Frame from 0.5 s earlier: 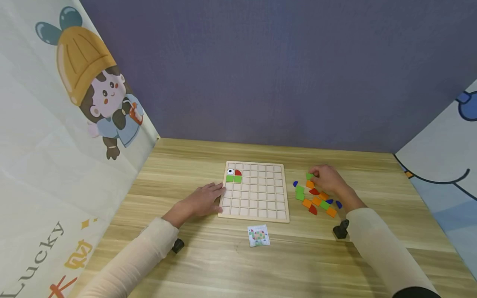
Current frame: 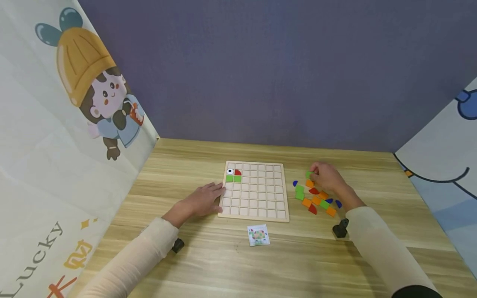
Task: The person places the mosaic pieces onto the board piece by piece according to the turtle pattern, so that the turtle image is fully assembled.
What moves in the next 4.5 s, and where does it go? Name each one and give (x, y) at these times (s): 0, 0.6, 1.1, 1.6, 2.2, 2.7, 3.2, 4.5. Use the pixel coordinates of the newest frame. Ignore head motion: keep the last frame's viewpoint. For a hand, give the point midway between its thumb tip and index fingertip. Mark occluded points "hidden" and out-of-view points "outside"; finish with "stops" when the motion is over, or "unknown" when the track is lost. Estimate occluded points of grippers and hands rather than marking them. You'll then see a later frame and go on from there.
green square tile: (309, 175) (298, 172) (283, 171) (270, 179) (250, 185) (241, 188) (236, 189) (234, 190)
right hand: (313, 175) (302, 170) (288, 170) (273, 178) (253, 183) (243, 186) (238, 188) (249, 182)

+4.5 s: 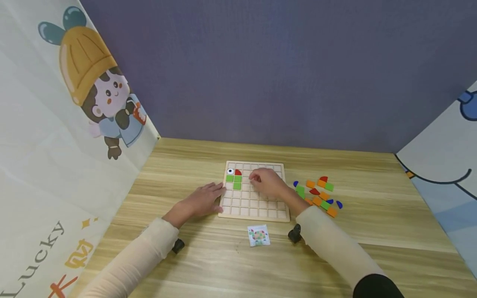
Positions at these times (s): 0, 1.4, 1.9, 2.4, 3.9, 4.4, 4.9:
red quarter-circle tile: (315, 191) hidden (316, 199) (317, 199) (310, 192) (292, 182) (276, 179)
right hand: (252, 182) (315, 196) (318, 201) (319, 201) (314, 192) (295, 183) (277, 179)

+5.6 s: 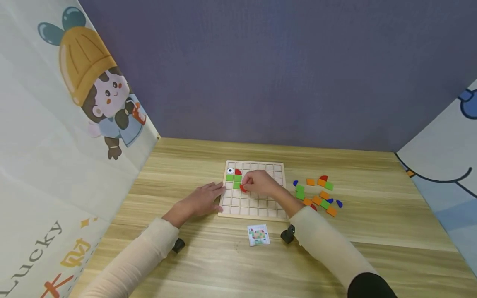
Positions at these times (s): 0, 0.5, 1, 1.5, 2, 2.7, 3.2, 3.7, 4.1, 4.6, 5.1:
right hand: (246, 188) (239, 191) (240, 193) (243, 193) (243, 193) (248, 189) (268, 184) (289, 184) (298, 186) (309, 181) (318, 178)

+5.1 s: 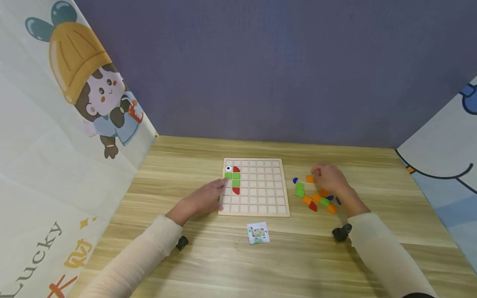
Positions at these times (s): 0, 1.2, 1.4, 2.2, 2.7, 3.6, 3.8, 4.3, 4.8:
red quarter-circle tile: hidden (326, 170) (326, 169) (326, 169) (317, 164) (278, 161) (270, 162) (255, 166) (249, 173)
right hand: (317, 175) (330, 170) (330, 170) (331, 170) (321, 163) (281, 160) (273, 161) (257, 166) (251, 171)

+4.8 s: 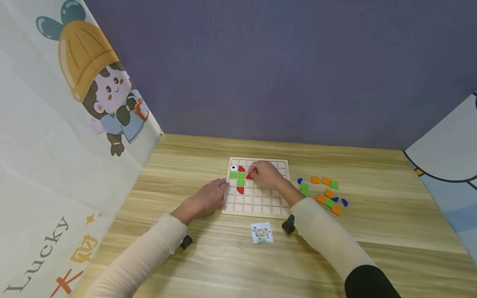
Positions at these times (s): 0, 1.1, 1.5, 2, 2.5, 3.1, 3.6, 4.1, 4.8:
red quarter-circle tile: (250, 176) (255, 172) (258, 162) stops
orange square tile: (315, 180) (315, 180) (315, 180) (315, 180) (315, 180) (315, 180) (320, 154) (319, 155) (315, 154)
right hand: (252, 174) (257, 172) (270, 164) (296, 156) (312, 158) (321, 164) (318, 161) (318, 161) (315, 158)

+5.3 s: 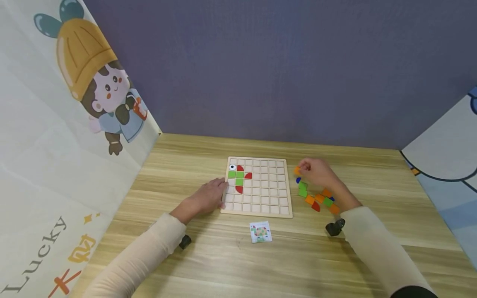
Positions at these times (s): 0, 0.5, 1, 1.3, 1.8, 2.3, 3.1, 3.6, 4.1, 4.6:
orange square tile: (297, 171) (276, 171) (258, 175) (251, 178) (247, 181) stops
right hand: (301, 170) (280, 170) (261, 174) (254, 177) (249, 180) (248, 179) (252, 181) (271, 177) (293, 171) (311, 169)

